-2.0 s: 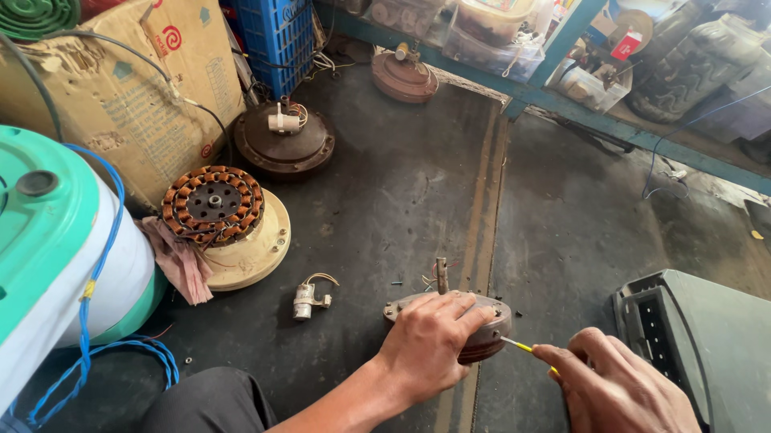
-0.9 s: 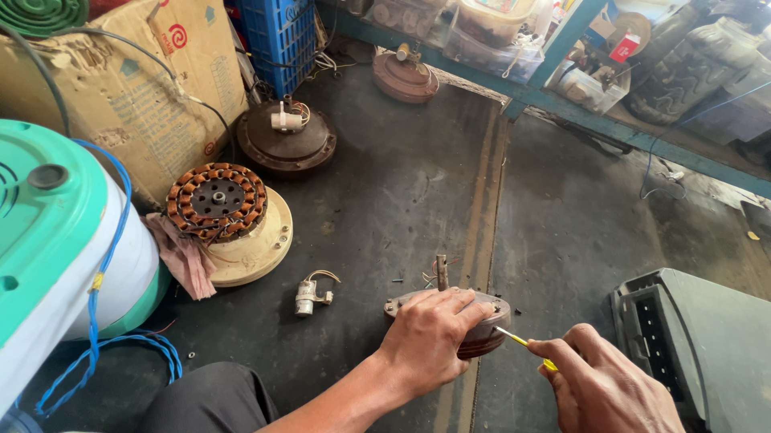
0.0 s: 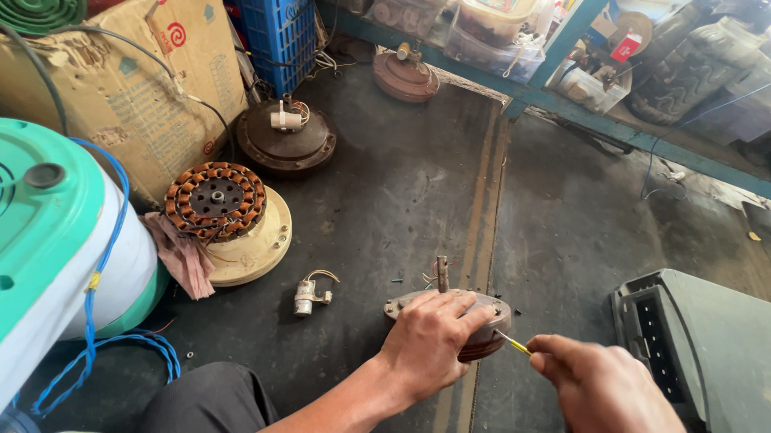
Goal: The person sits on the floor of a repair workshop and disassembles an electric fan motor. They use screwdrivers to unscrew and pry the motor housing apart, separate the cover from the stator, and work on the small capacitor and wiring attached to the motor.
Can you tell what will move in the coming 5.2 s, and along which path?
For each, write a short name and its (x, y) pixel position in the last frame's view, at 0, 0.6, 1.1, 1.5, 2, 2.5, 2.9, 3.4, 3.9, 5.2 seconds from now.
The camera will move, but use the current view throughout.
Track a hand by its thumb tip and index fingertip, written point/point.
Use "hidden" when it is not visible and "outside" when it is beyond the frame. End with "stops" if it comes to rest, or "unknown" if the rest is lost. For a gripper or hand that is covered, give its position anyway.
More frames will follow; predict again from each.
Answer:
dark brown fan motor with shaft: (458, 324) (461, 309) (460, 304) (458, 303) (455, 301) (459, 299) (463, 293) (464, 289) (471, 276) (474, 268)
yellow tester screwdriver: (534, 356) (538, 342) (534, 333) (537, 339) (530, 337) (532, 331) (574, 329) (517, 294) (519, 275) (527, 288)
left hand: (464, 363)/(490, 314) (472, 336)/(496, 299) (468, 339)/(492, 293) (466, 330)/(492, 294) (465, 330)/(490, 292) (468, 330)/(494, 290) (468, 322)/(483, 272) (476, 301)/(463, 247) (450, 307)/(435, 264) (476, 299)/(467, 243)
right hand: (534, 357)/(533, 345) (540, 360)/(541, 336) (540, 354)/(540, 325) (536, 363)/(536, 328) (543, 345)/(540, 345) (544, 353)/(537, 324) (548, 337)/(549, 323) (493, 323)/(487, 282) (489, 300)/(508, 241) (515, 285)/(517, 279)

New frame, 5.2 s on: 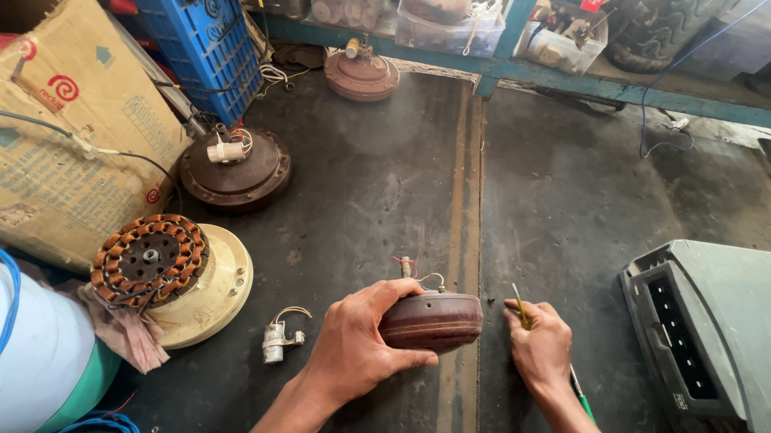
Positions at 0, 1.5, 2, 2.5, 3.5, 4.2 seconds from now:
dark brown fan motor with shaft: (431, 321) (415, 324) (414, 323) (420, 321) (411, 323) (407, 323)
yellow tester screwdriver: (523, 312) (445, 321) (443, 318) (494, 293) (479, 306) (458, 319)
left hand: (436, 362)/(420, 289) (437, 361)/(423, 288) (436, 359)/(422, 291) (437, 361)/(415, 292) (409, 324)/(413, 292) (417, 326)/(419, 294)
right hand: (509, 310)/(511, 301) (446, 327)/(433, 294) (442, 327)/(433, 297) (468, 292)/(452, 285) (452, 301)/(451, 281) (442, 315)/(437, 285)

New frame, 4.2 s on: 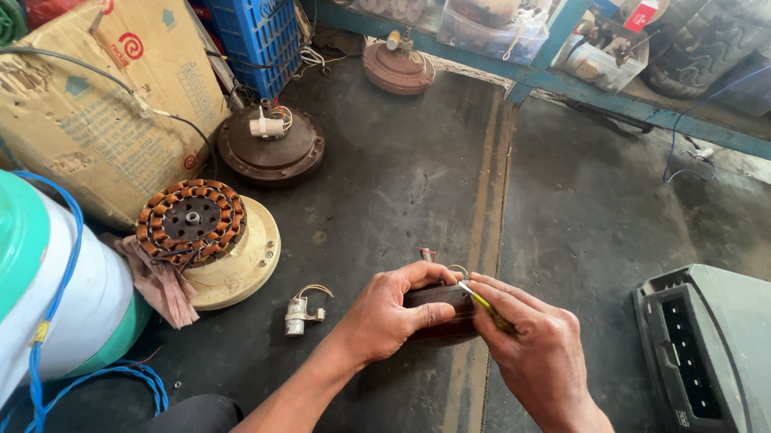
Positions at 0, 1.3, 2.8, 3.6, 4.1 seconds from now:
dark brown fan motor with shaft: (441, 310) (442, 310) (447, 311) (454, 311) (459, 315)
yellow tester screwdriver: (492, 312) (500, 306) (507, 302) (530, 299) (574, 299)
right hand: (476, 306)/(473, 278) (476, 306)/(481, 280) (464, 306)/(474, 272) (491, 313)/(502, 278) (570, 314)/(566, 297)

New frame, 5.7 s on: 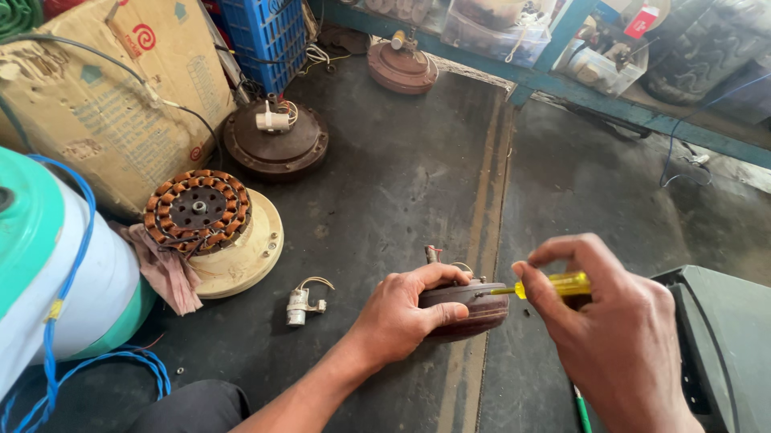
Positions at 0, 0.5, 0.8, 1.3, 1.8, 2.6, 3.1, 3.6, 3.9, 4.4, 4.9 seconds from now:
yellow tester screwdriver: (542, 286) (536, 287) (536, 289) (536, 295) (537, 300) (527, 283) stops
right hand: (526, 279)/(547, 266) (522, 285)/(529, 250) (515, 289)/(541, 250) (523, 285)/(535, 259) (522, 289)/(546, 273) (510, 279)/(516, 244) (520, 282)/(545, 267) (506, 274)/(516, 233) (505, 281)/(516, 241) (513, 285)/(539, 268) (510, 278)/(524, 245)

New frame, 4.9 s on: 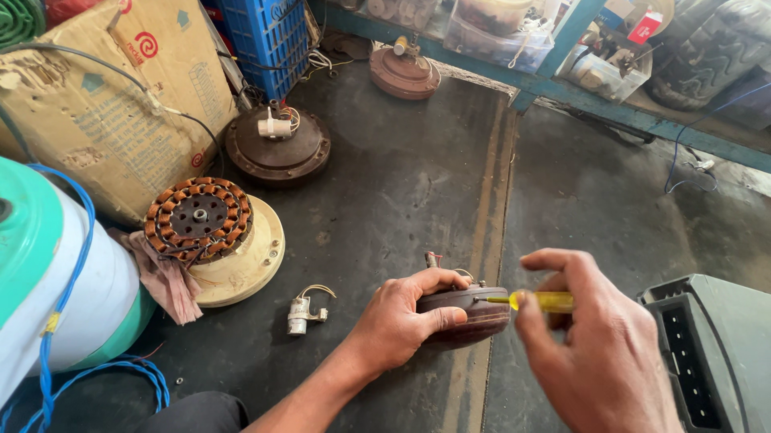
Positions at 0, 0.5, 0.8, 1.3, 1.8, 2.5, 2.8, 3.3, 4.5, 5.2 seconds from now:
dark brown fan motor with shaft: (461, 315) (463, 315) (461, 315) (463, 337) (460, 338) (469, 342) (470, 341) (475, 352) (472, 341) (472, 340)
yellow tester screwdriver: (534, 301) (536, 296) (532, 317) (552, 346) (531, 346) (545, 348) (521, 343) (529, 360) (525, 344) (523, 344)
left hand: (464, 315)/(464, 287) (469, 326)/(464, 283) (467, 358)/(463, 279) (468, 377)/(478, 315) (464, 377)/(473, 311) (473, 380)/(476, 319) (470, 372)/(482, 311) (473, 383)/(490, 329) (472, 377)/(482, 315) (472, 376)/(482, 315)
right hand: (518, 292)/(532, 258) (521, 300)/(531, 276) (551, 345)/(535, 310) (576, 380)/(533, 320) (557, 371)/(542, 348) (586, 395)/(543, 332) (587, 404)/(542, 339) (544, 362)/(547, 364) (585, 397)/(535, 338) (578, 395)/(533, 343)

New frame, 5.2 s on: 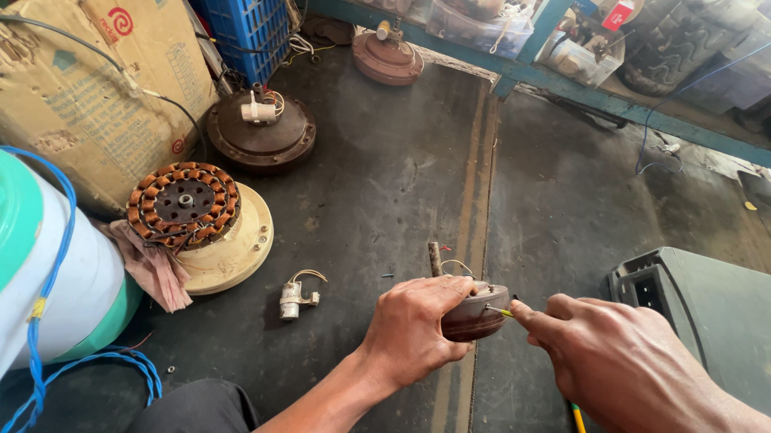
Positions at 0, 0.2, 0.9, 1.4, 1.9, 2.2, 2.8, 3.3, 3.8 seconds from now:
dark brown fan motor with shaft: (465, 310) (465, 310) (464, 310) (463, 305) (452, 294) (461, 276) (452, 280) (453, 280) (429, 269)
yellow tester screwdriver: (512, 314) (513, 314) (510, 314) (552, 320) (514, 308) (535, 269) (537, 269) (524, 303) (519, 290)
left hand: (466, 344)/(474, 286) (468, 346)/(474, 286) (468, 344)/(472, 282) (462, 336)/(466, 275) (445, 323)/(444, 266) (429, 313)/(413, 256) (460, 309)/(441, 249) (463, 309)/(444, 247) (431, 285)/(420, 238)
right hand: (564, 357)/(522, 312) (553, 350)/(524, 313) (558, 351)/(525, 312) (526, 337)/(530, 320) (475, 334)/(481, 288) (482, 307)/(499, 244) (509, 280)/(507, 237) (512, 300)/(511, 291) (513, 290)/(506, 282)

